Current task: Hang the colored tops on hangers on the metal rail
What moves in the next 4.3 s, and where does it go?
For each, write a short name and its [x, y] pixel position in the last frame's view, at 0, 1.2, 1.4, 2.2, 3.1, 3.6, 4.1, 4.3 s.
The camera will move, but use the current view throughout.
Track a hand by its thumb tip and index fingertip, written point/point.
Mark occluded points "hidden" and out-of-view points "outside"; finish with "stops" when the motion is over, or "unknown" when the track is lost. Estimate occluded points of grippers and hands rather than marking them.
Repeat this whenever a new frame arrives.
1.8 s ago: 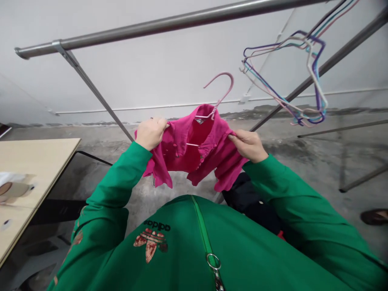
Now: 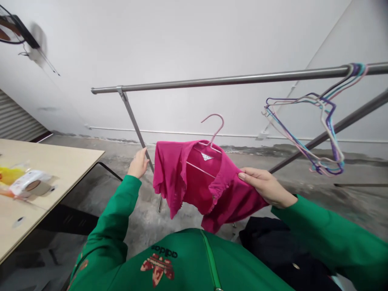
magenta top: [203, 179] [140, 149] [139, 151] [187, 147] stops
pink hanger: [209, 145] [138, 101] [136, 102] hidden hidden hidden [146, 100] [146, 100]
navy jacket: [282, 252] hidden hidden [295, 245] [318, 252] [315, 238] [270, 203] [240, 194]
left hand: [148, 159]/[148, 149] [147, 216]/[152, 215] [151, 214]/[154, 213] [191, 213]/[193, 213] [220, 227]/[220, 228] [290, 230]/[281, 214] [220, 147]/[219, 140] [192, 138]/[194, 132]
right hand: [237, 175]/[236, 181] [148, 124]/[147, 127] [144, 126]/[144, 130] [271, 242]/[275, 243] [338, 274]/[339, 268] [300, 283]/[291, 274] [287, 272]/[254, 231] [269, 200]/[266, 171]

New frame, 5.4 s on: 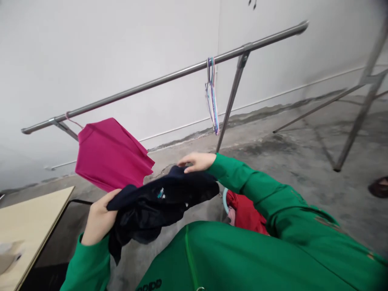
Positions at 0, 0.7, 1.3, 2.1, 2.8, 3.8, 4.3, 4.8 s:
navy jacket: [158, 204] [151, 220] [163, 204] [155, 184] [169, 182] [167, 171] [161, 182] [159, 188]
white hanger: [210, 86] [208, 82] [205, 86] [214, 155] [170, 158] [158, 148] [148, 143] [156, 152]
left hand: [119, 201]/[123, 191] [131, 204]/[139, 191] [139, 189]/[145, 179] [142, 161]/[146, 153] [137, 170]/[139, 160] [159, 159]/[152, 146] [142, 151]/[145, 146] [145, 160]/[149, 152]
right hand: [184, 169]/[178, 164] [214, 103]/[217, 100] [221, 107]/[226, 111] [216, 156]/[214, 161] [171, 157]/[178, 161] [157, 147]/[163, 149] [179, 168]/[177, 168] [171, 176]/[165, 169]

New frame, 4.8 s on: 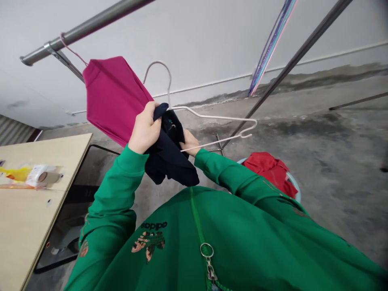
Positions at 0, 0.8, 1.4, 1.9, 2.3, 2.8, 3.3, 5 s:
navy jacket: [169, 150] [163, 144] [169, 142] [188, 145] [183, 145] [183, 143] [181, 147] [186, 143]
white hanger: [171, 108] [140, 110] [159, 118] [183, 108] [193, 108] [185, 111] [187, 112] [183, 105]
left hand: [156, 117]/[162, 107] [130, 116]/[128, 100] [147, 127]/[151, 111] [150, 148]/[150, 135] [135, 148]/[138, 139] [152, 134]/[154, 131] [161, 123]/[161, 125] [150, 129]/[152, 126]
right hand: [182, 140]/[177, 131] [197, 141]/[189, 134] [196, 123]/[194, 122] [210, 111]/[207, 109] [221, 110]/[217, 110] [212, 118]/[207, 118] [207, 128]/[201, 128] [216, 118]/[210, 120]

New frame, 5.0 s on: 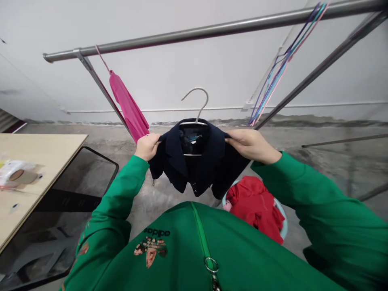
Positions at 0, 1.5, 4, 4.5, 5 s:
navy jacket: [194, 158] [154, 132] [161, 111] stops
white hanger: [195, 123] [143, 59] hidden [145, 63] [145, 63]
red jacket: [255, 206] [255, 206] hidden [251, 171] [224, 152]
left hand: [159, 140]/[161, 137] [146, 196]/[150, 194] [223, 183]/[231, 160] [195, 144]/[196, 140] [210, 163]/[208, 158]
right hand: [226, 139]/[219, 140] [153, 89]/[151, 86] unknown

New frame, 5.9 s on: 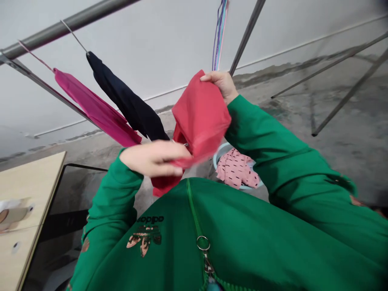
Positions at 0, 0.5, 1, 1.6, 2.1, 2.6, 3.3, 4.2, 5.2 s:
red jacket: [197, 125] [214, 127] [223, 128] [171, 132] [188, 136] [193, 138] [166, 173] [171, 147] [172, 148]
purple hanger: [221, 16] [221, 16] [221, 16] [221, 16] [221, 16] [221, 16] [219, 10] [235, 124] [181, 135]

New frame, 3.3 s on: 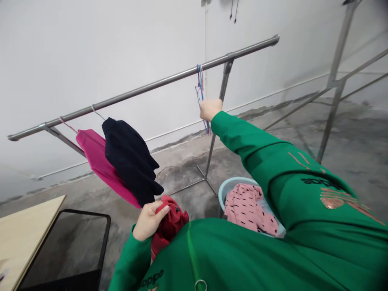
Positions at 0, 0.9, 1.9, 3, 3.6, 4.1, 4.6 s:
red jacket: [168, 222] [173, 191] [173, 192] [177, 170] [172, 177] [163, 184] [162, 196]
purple hanger: [200, 91] [229, 166] [181, 180] [182, 145] [169, 134] [180, 143] [156, 161]
left hand: [172, 205]/[167, 216] [167, 165]/[166, 167] [165, 171]/[166, 168] [159, 175]/[160, 169] [161, 158]/[161, 156] [164, 167]/[160, 168] [138, 186]/[134, 190]
right hand: [198, 114]/[202, 110] [233, 172]/[232, 168] [184, 178]/[187, 180] [183, 146]/[187, 149] [201, 139]/[203, 129] [179, 187]/[176, 169] [187, 168]/[185, 167]

